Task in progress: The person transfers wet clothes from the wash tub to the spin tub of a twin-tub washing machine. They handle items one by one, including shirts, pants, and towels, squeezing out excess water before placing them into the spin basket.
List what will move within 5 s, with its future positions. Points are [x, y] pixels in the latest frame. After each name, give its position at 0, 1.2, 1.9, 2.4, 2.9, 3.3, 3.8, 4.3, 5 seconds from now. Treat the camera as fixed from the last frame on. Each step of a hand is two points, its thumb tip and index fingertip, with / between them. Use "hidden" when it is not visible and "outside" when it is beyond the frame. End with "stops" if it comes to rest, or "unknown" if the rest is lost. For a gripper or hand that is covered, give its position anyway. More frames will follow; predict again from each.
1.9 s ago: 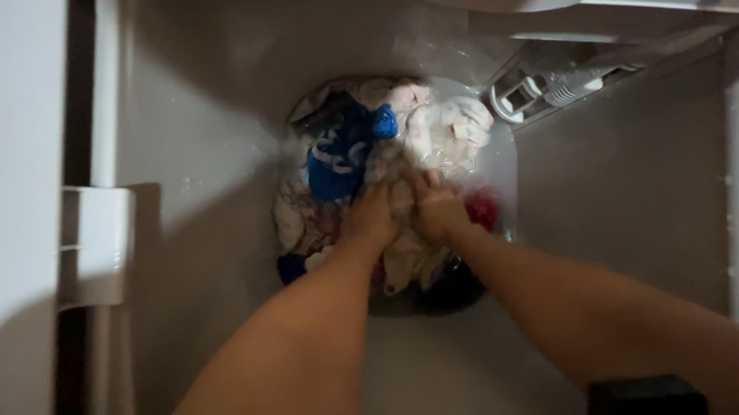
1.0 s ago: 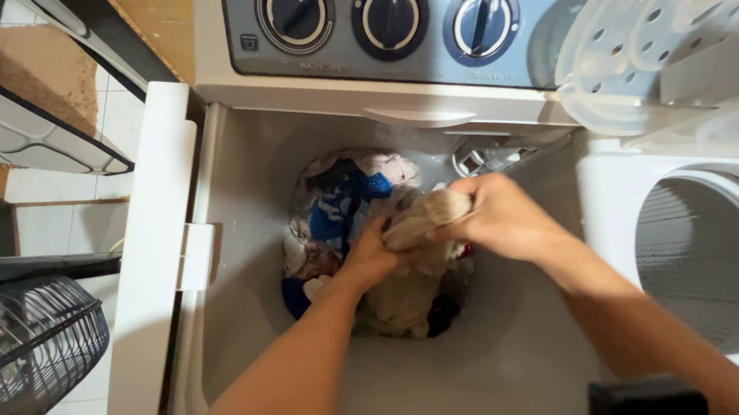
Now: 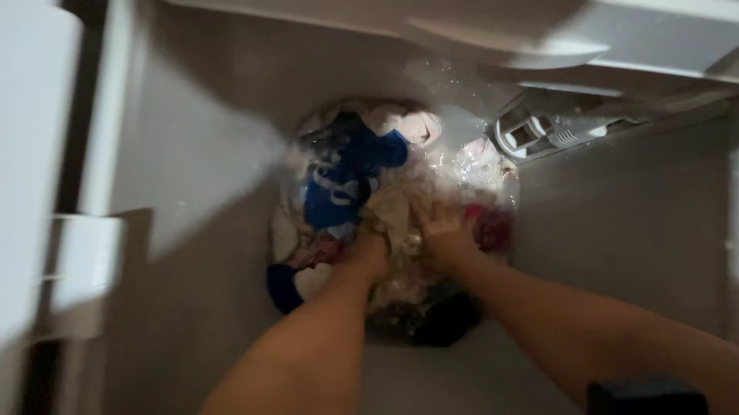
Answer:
beige garment: [401, 231] [563, 321] hidden outside hidden hidden hidden hidden hidden
left hand: [393, 265]/[383, 238] [438, 311]/[419, 264] outside/[599, 224] outside/[480, 267] unknown
right hand: [410, 258]/[414, 194] [659, 274]/[645, 285] unknown

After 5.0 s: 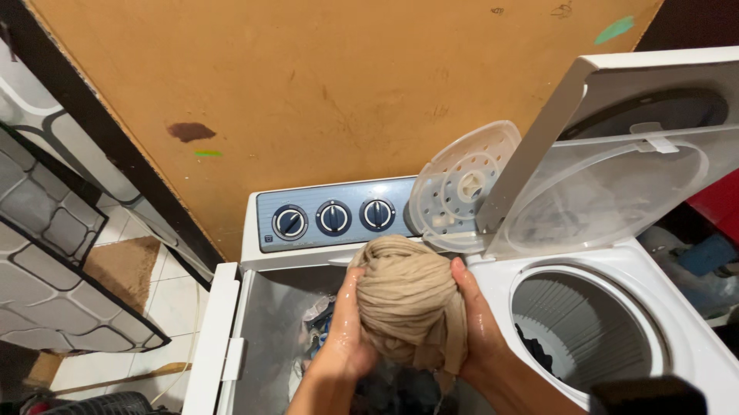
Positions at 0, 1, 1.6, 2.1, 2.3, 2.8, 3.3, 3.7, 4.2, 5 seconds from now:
beige garment: [406, 300] [394, 296] [426, 302] [426, 313] [412, 308] [411, 313] [384, 296] [397, 295] [397, 294] [399, 304]
left hand: [360, 266]/[403, 267] [344, 266]/[376, 253] [407, 285]/[412, 274] [411, 298]/[413, 290] [400, 301]/[399, 285] [409, 327]/[373, 272] [340, 275]/[392, 268] [368, 258]/[372, 250] [390, 269]/[386, 246] [383, 271]/[377, 266]
right hand: [459, 259]/[406, 266] [452, 277]/[402, 291] [430, 238]/[406, 255] [436, 261]/[409, 275] [426, 246]/[394, 273] [411, 262]/[416, 262] [372, 314]/[402, 323] [437, 241]/[442, 247] [433, 257]/[412, 259] [429, 263]/[419, 267]

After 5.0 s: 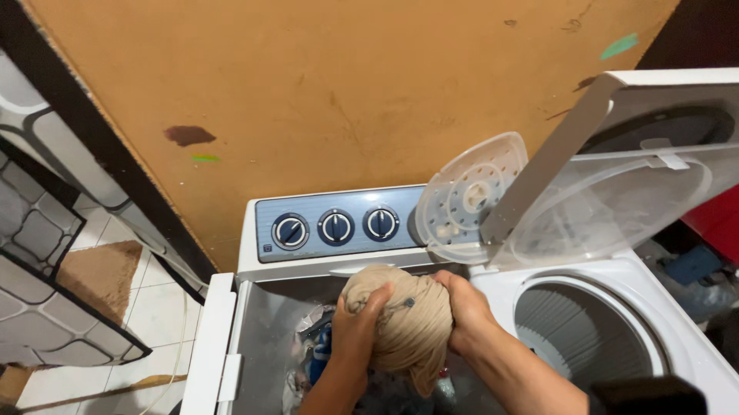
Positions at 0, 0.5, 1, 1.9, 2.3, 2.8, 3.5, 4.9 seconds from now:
beige garment: [404, 320] [533, 304] [588, 332] [518, 342] stops
white printed garment: hidden hidden hidden [403, 331] [403, 331] [395, 308] [383, 337] [366, 326]
left hand: [389, 287]/[380, 280] [489, 272]/[460, 265] [454, 284]/[450, 286] [382, 359]/[383, 360] [332, 385]/[324, 391] [365, 345]/[362, 322] [381, 353]/[371, 340] [356, 343]/[342, 324]
right hand: [434, 277]/[423, 280] [578, 256]/[587, 268] [624, 285]/[633, 301] [518, 294]/[513, 293] [395, 363]/[397, 358] [410, 314]/[411, 307] [386, 325]/[392, 332] [383, 343]/[383, 305]

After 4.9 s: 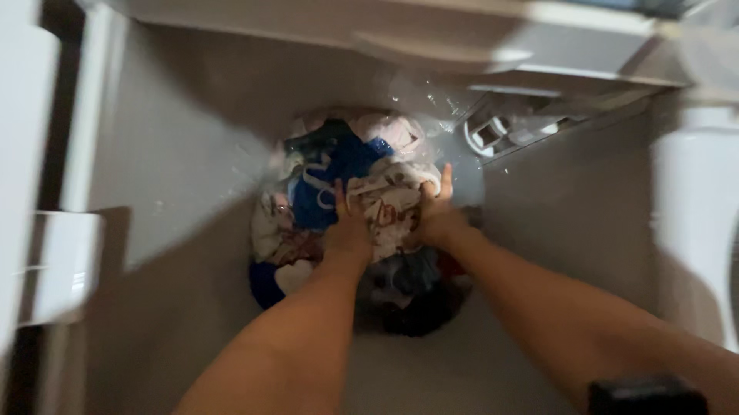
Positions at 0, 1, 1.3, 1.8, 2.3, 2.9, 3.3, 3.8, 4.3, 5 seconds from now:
white printed garment: [390, 207] [440, 254] [570, 286] hidden [715, 278] hidden hidden hidden hidden outside
left hand: [370, 231]/[352, 194] [439, 269]/[453, 245] [487, 364]/[373, 188] outside/[583, 133] [425, 263]/[401, 84] unknown
right hand: [412, 240]/[427, 181] [411, 272]/[409, 239] [624, 280]/[586, 256] unknown

